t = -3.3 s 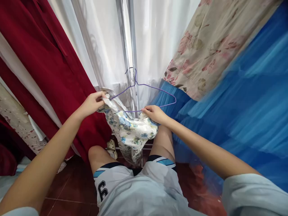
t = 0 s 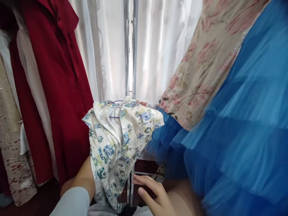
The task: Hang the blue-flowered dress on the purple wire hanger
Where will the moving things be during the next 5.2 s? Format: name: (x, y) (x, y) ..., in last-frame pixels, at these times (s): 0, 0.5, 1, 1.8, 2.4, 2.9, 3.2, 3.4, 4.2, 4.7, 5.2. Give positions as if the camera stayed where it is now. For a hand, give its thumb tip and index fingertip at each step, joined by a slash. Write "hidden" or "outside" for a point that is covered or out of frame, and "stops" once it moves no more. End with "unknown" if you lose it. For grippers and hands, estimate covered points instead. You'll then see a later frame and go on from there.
white dress with blue flowers: hidden (123, 153) (119, 155) (127, 149) (126, 147) (125, 148) (124, 148) (124, 142) (123, 145) (131, 143) (140, 148)
right hand: (140, 194)/(135, 177) (133, 175)/(134, 166) (131, 176)/(136, 186) (130, 182)/(135, 189) (134, 174)/(137, 180) (127, 120)/(126, 127) (125, 127)/(126, 133) (126, 130)/(127, 137) (126, 130)/(128, 133) (132, 142)/(135, 145) (156, 146)/(155, 152)

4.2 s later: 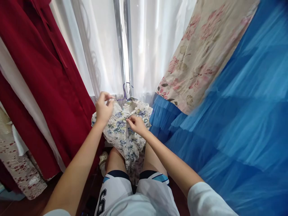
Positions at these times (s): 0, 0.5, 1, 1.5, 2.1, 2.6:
white dress with blue flowers: (126, 133) (134, 131) (144, 135) (134, 167) (149, 174) (147, 145)
left hand: (112, 100)/(110, 98) (106, 123)/(102, 123) (133, 126)/(134, 127) (134, 138)/(134, 139) (148, 167)/(147, 158) (139, 151)/(143, 149)
right hand: (127, 119)/(130, 122) (134, 130)/(137, 133) (158, 132)/(157, 137) (136, 154)/(137, 148) (153, 147)/(153, 148) (152, 114)/(157, 115)

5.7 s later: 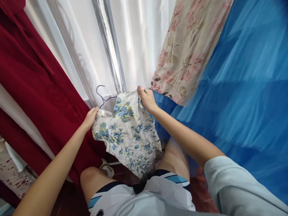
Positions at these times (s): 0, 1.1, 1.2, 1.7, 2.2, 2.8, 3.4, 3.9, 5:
white dress with blue flowers: (130, 133) (125, 134) (124, 133) (130, 138) (127, 139) (132, 135) (130, 133) (130, 140) (148, 131)
purple wire hanger: (108, 104) (127, 96) (122, 99) (126, 106) stops
left hand: (100, 110)/(100, 113) (99, 124)/(112, 118) (100, 129)/(109, 123) (118, 148)/(116, 142) (117, 152)/(117, 148) (137, 155)/(136, 153) (135, 155)/(138, 151) (126, 108)/(129, 106) (131, 131)/(133, 132)
right hand: (140, 85)/(142, 96) (143, 110)/(144, 96) (143, 110)/(142, 96) (131, 148)/(123, 138) (133, 143)/(134, 148) (136, 154)/(140, 159) (129, 107)/(129, 111) (130, 107)/(131, 111) (152, 144)/(154, 147)

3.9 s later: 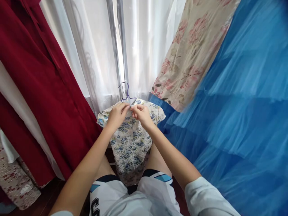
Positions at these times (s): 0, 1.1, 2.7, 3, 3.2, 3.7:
white dress with blue flowers: (130, 139) (146, 133) (135, 138) (127, 137) (127, 136) (122, 141)
left hand: (129, 108)/(131, 107) (131, 131)/(132, 132) (106, 129)/(107, 131) unknown
right hand: (132, 108)/(133, 112) (149, 146)/(151, 149) (139, 110)/(145, 115) (137, 116)/(140, 119) (138, 117)/(139, 118) (132, 121)/(134, 124)

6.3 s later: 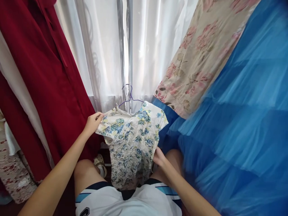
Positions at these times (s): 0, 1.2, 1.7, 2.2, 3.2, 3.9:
white dress with blue flowers: (131, 144) hidden (120, 142) (117, 141) (126, 138) (123, 136)
purple wire hanger: (131, 106) hidden hidden (124, 110) stops
right hand: (148, 142)/(143, 142) (126, 209)/(109, 196) (134, 172)/(129, 175) (127, 166)/(126, 166) (129, 159)/(130, 163) (127, 111)/(128, 113)

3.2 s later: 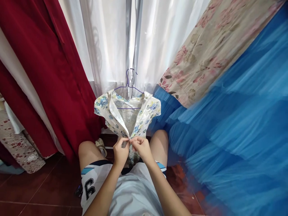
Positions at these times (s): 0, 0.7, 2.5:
white dress with blue flowers: (128, 123) (126, 121) (140, 147)
left hand: (129, 142)/(129, 142) (133, 141)/(137, 138) (137, 132)/(138, 129)
right hand: (131, 142)/(131, 145) (132, 96)/(132, 99) (146, 119)/(143, 120)

